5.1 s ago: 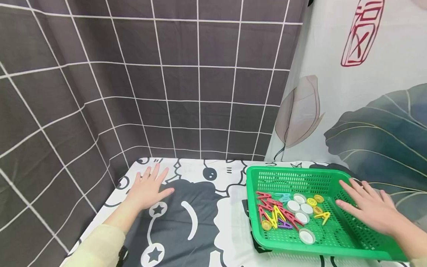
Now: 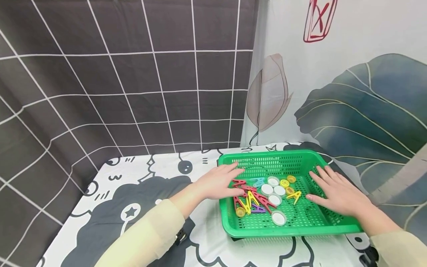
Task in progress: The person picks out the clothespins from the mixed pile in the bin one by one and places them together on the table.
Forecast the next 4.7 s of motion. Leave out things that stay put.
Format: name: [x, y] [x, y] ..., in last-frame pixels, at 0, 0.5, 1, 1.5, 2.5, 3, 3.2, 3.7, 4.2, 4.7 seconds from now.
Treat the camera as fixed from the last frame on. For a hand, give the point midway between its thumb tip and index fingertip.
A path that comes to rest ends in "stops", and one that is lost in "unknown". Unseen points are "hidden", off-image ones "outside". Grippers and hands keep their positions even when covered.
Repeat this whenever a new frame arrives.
red clothespin: [250, 189] hidden hidden hidden hidden hidden hidden [253, 196] [257, 196] [261, 192]
left hand: [247, 180] [258, 182] [269, 175] [263, 178] [254, 194] [252, 194] [251, 197] [251, 198] [257, 199] [263, 195]

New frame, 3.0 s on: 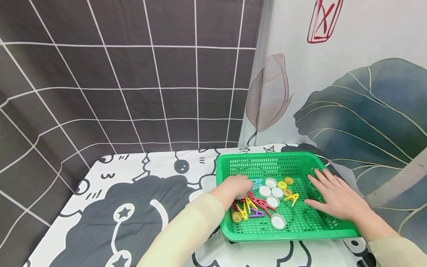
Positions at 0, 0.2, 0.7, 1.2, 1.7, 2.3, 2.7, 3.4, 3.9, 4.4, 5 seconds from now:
red clothespin: hidden hidden [251, 198] [255, 198] [259, 193] [254, 166] [226, 152] [193, 156] [159, 164] [143, 171] [129, 179]
left hand: [251, 196] [249, 198] [250, 200] [256, 201] [261, 197] [259, 170] [231, 154] [197, 157] [163, 164] [146, 172] [132, 181]

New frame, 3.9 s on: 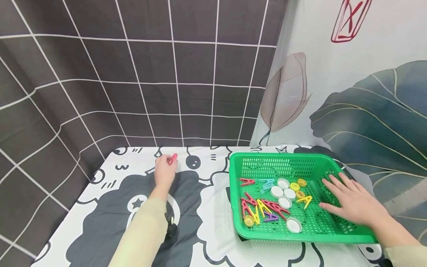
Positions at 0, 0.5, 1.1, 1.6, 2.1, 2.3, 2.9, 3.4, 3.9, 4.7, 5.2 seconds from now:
red clothespin: [173, 159] [158, 165] [144, 172] [142, 175] [143, 176] stops
left hand: [176, 159] [159, 166] [145, 174] [142, 178] [144, 180] [144, 179] [156, 162] [184, 153] [212, 153] [252, 171] [267, 180]

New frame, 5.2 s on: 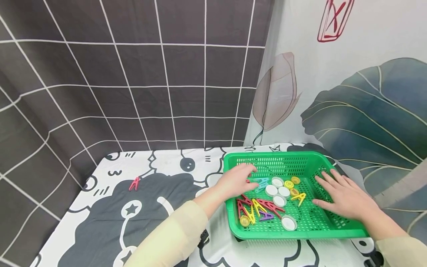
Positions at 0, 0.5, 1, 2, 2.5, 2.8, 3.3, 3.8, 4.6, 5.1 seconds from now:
red clothespin: [245, 200] hidden hidden hidden hidden hidden hidden hidden hidden [266, 192]
left hand: [261, 179] [266, 189] [271, 199] [263, 206] [263, 207] [263, 206] [262, 204] [257, 206] [261, 208] [272, 197]

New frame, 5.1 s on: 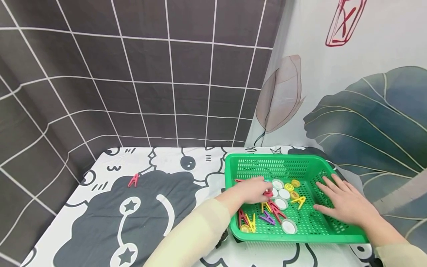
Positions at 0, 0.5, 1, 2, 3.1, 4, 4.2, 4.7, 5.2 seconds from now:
red clothespin: [268, 194] [262, 166] [228, 151] [161, 163] [153, 174] [150, 177] stops
left hand: [273, 199] [270, 171] [235, 152] [165, 164] [154, 175] [203, 156] [215, 155] [242, 162] [258, 179]

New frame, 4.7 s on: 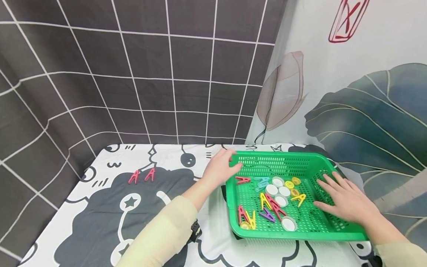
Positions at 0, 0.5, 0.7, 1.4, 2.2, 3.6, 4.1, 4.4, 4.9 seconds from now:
left hand: [242, 160] [259, 177] [261, 181] [270, 205] [278, 217] [265, 223] [268, 221] [272, 220] [275, 216]

